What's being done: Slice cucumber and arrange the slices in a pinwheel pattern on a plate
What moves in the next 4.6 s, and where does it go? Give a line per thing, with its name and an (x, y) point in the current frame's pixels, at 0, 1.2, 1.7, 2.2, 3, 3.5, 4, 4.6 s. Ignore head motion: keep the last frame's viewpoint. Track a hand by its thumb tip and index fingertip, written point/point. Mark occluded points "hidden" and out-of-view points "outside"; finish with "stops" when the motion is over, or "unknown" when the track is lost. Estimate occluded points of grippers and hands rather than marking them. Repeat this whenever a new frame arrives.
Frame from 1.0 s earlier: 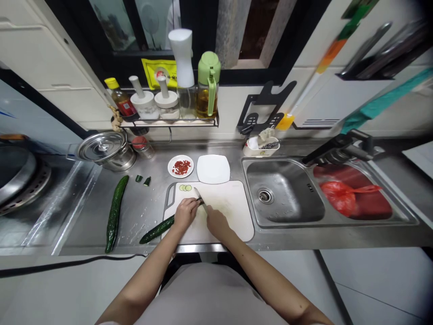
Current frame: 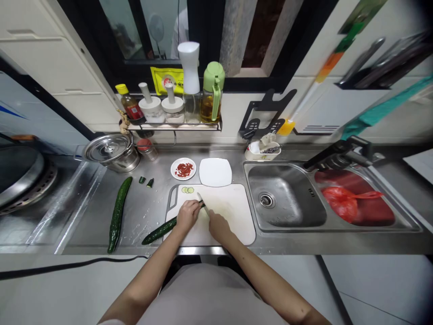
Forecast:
kitchen knife with black handle: (207, 209) (207, 209) (215, 209) (232, 207) (232, 215) (233, 215) (230, 206) (221, 213)
thin cucumber slice: hidden hidden (206, 200) (206, 203) (193, 191) stops
left hand: (200, 206)/(203, 205) (200, 206)/(203, 206) (191, 197)/(194, 195) (205, 202)/(206, 200) (192, 190)/(191, 191) (191, 188)/(191, 188) (187, 193)/(188, 193) (197, 207)/(200, 203)
right hand: (214, 221)/(210, 216) (214, 221)/(210, 216) (223, 215)/(218, 210) (231, 210)/(221, 200) (233, 217)/(226, 209) (233, 216)/(226, 208) (232, 210)/(228, 209) (221, 213)/(220, 215)

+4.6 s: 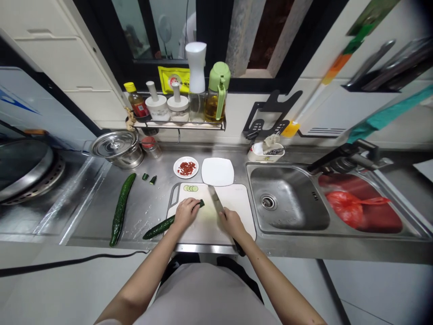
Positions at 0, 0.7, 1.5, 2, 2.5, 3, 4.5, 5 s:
kitchen knife with black handle: (222, 213) (210, 208) (210, 208) (209, 208) (209, 210) (208, 211) (228, 212) (230, 221)
thin cucumber slice: hidden hidden hidden hidden hidden hidden (205, 204) (206, 213)
left hand: (199, 205)/(201, 202) (200, 205)/(204, 203) (201, 205)/(204, 203) (200, 205)/(204, 204) (200, 205)/(204, 203) (200, 205)/(204, 203) (197, 195)/(199, 194) (205, 212)/(205, 212)
right hand: (222, 212)/(221, 215) (214, 215)/(212, 213) (214, 217)/(212, 214) (214, 218)/(212, 214) (214, 220)/(212, 216) (214, 221)/(211, 217) (230, 214)/(222, 206) (232, 223)/(223, 216)

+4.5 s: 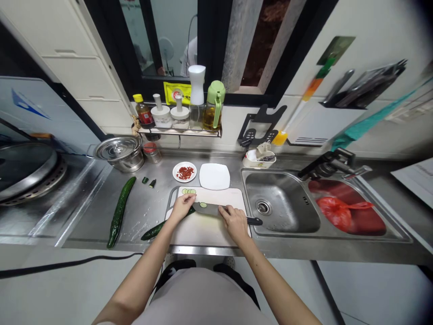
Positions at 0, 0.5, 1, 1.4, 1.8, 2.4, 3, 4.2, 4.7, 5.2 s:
kitchen knife with black handle: (225, 213) (226, 222) (226, 222) (225, 225) (229, 227) (233, 223) (230, 223) (207, 215) (205, 215) (203, 214)
thin cucumber slice: (203, 205) (204, 214) (200, 203) (195, 194) stops
left hand: (195, 196)/(197, 196) (203, 213)/(203, 213) (197, 202)/(197, 202) (193, 193)/(194, 193) (193, 191)/(194, 191) (188, 212)/(187, 205) (182, 220)/(186, 211) (193, 213)/(197, 206) stops
right hand: (226, 214)/(219, 208) (228, 224)/(219, 217) (227, 224)/(221, 217) (226, 227)/(221, 222) (230, 229)/(225, 223) (233, 224)/(229, 221) (231, 222)/(228, 221) (211, 222)/(209, 220) (209, 223)/(206, 221) (209, 225)/(205, 222)

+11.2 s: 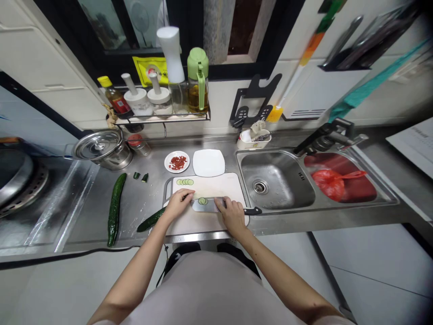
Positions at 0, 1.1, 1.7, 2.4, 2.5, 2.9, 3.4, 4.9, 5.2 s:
thin cucumber slice: (202, 200) (200, 198) (204, 200) (194, 182) stops
small cucumber sliver: (205, 201) (203, 197) (207, 200) (218, 195) (218, 193) (205, 190) (155, 177) hidden hidden
left hand: (192, 194)/(195, 192) (200, 198)/(196, 198) (203, 200)/(200, 199) (190, 181)/(190, 181) (191, 181)/(191, 180) (207, 191)/(206, 194) (161, 176)/(161, 177) (180, 201)/(183, 191) (188, 208)/(191, 198)
right hand: (225, 209)/(215, 199) (216, 218)/(215, 206) (208, 197)/(209, 199) (219, 193)/(220, 195) (217, 192)/(219, 194) (205, 190)/(207, 192) (208, 191)/(209, 192) (233, 219)/(228, 213) (231, 214)/(229, 208)

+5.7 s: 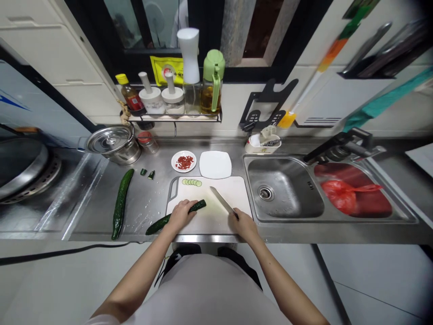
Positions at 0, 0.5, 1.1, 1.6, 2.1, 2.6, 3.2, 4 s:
kitchen knife with black handle: (230, 209) (229, 209) (223, 205) (214, 209) (210, 206) stops
right hand: (232, 214)/(231, 214) (233, 215)/(232, 214) (228, 211)/(228, 211) (217, 212)/(217, 212) (215, 213)/(214, 212) (216, 215)/(214, 215) stops

